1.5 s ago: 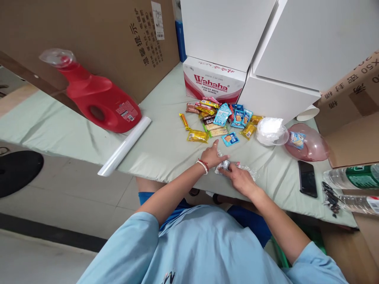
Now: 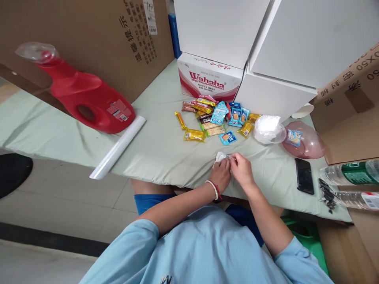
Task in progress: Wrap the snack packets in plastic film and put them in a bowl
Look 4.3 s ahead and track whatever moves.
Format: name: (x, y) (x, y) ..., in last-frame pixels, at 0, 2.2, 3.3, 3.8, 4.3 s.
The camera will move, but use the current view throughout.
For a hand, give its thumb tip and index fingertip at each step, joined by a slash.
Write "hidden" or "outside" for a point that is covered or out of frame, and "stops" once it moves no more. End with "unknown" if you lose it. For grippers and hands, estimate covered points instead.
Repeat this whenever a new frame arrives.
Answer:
dark red snack packet: (223, 159) hidden (302, 151) stops
clear plastic film piece: (222, 159) hidden (302, 150) stops
clear plastic film piece: hidden hidden (264, 149) (221, 174) (219, 171)
left hand: (228, 170)/(232, 164) (186, 170)/(189, 167) (195, 169)/(198, 170) (219, 172)/(214, 174) (213, 166)/(210, 170)

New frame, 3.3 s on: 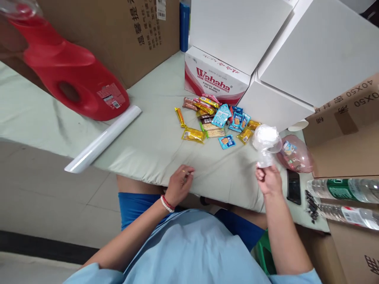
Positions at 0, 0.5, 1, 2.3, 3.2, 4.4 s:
clear plastic film piece: (265, 158) (220, 179) (217, 176) (231, 182) (223, 180) (234, 180)
left hand: (193, 172)/(196, 172) (219, 177)/(212, 179) (213, 171)/(208, 174) (220, 189)/(225, 174) (210, 166)/(208, 162) (229, 172)/(229, 151)
right hand: (261, 162)/(265, 160) (228, 176)/(228, 175) (226, 180)/(227, 180) (245, 181)/(243, 182) (247, 173)/(246, 172) (268, 178)/(267, 178)

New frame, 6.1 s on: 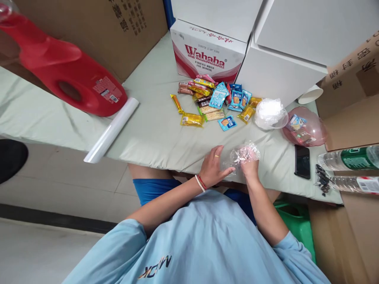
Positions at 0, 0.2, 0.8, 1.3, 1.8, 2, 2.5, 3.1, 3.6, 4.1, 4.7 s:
clear plastic film piece: (243, 156) (228, 156) (224, 156) (227, 153) (225, 151) (228, 155) (226, 149) (229, 153) (225, 158) stops
left hand: (231, 164)/(224, 150) (215, 148)/(214, 155) (207, 153)/(208, 155) (212, 147)/(212, 138) (212, 154)/(211, 139) (209, 161)/(212, 143) (201, 149)/(203, 138) (210, 143)/(209, 135) (215, 151)/(211, 135) stops
right hand: (240, 150)/(239, 150) (242, 148)/(241, 149) (244, 150)/(242, 152) (248, 153)/(247, 155) (227, 164)/(225, 153) (247, 166)/(249, 156) (200, 166)/(194, 156) (202, 180)/(198, 168) (223, 129)/(218, 126) (217, 120)/(210, 106) (217, 112)/(214, 105)

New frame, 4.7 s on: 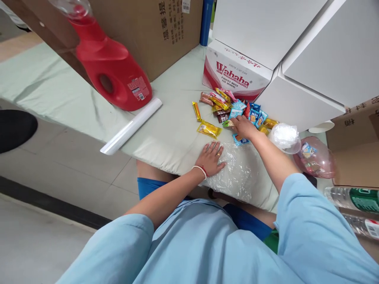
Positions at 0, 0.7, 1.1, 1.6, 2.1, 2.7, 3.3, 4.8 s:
clear plastic film piece: (233, 172) (233, 172) (233, 172) (233, 172) (233, 172) (233, 172) (233, 172) (231, 160)
green-edged cracker packet: (231, 124) (234, 162) (232, 158) (232, 157) (237, 158) (227, 159) (228, 160) (230, 161)
left hand: (225, 163)/(222, 147) (217, 157)/(220, 147) (217, 157)/(221, 146) (218, 157)/(221, 146) (218, 157)/(222, 146) (215, 156)/(218, 146) (214, 156)/(216, 146) (217, 155)/(213, 154)
right hand: (233, 127)/(231, 119) (232, 157)/(226, 152) (231, 163)/(230, 149) (231, 163)/(229, 149) (236, 162)/(234, 151) (226, 164)/(224, 152) (225, 164)/(224, 152) (260, 170)/(256, 169)

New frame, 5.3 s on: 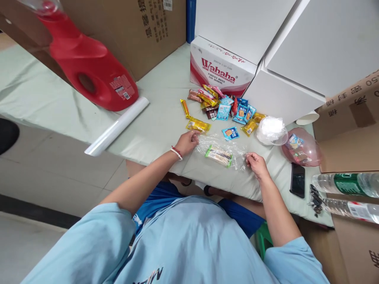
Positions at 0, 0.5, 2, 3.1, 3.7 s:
clear plastic film piece: (221, 153) (222, 155) (223, 156) (227, 160) (229, 161)
left hand: (198, 142)/(200, 135) (205, 147)/(209, 143) (208, 148)/(203, 145) (215, 166)/(221, 156) (215, 166)/(222, 157)
right hand: (245, 153)/(245, 157) (249, 148)/(248, 147) (219, 163)/(209, 159) (243, 172)/(239, 173) (239, 161)/(239, 164)

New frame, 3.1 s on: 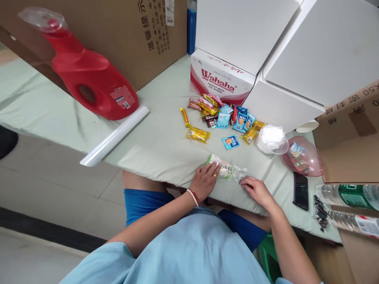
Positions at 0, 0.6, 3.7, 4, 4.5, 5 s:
clear plastic film piece: (227, 170) (230, 171) (299, 152) (301, 153) (306, 156) (306, 156)
green-edged cracker packet: (220, 166) (223, 168) (300, 154) (302, 155) (306, 156) (306, 156)
clear plastic film piece: hidden hidden hidden (271, 137) (242, 166) (213, 175)
left hand: (215, 176)/(221, 166) (215, 177)/(222, 167) (189, 170)/(193, 166) (188, 170)/(192, 167) (201, 173)/(203, 173) (208, 175)/(204, 178)
right hand: (244, 182)/(240, 183) (240, 171)/(239, 174) (300, 131)/(297, 132) (278, 139)/(275, 138) (252, 168)/(253, 166) (228, 174)/(230, 176)

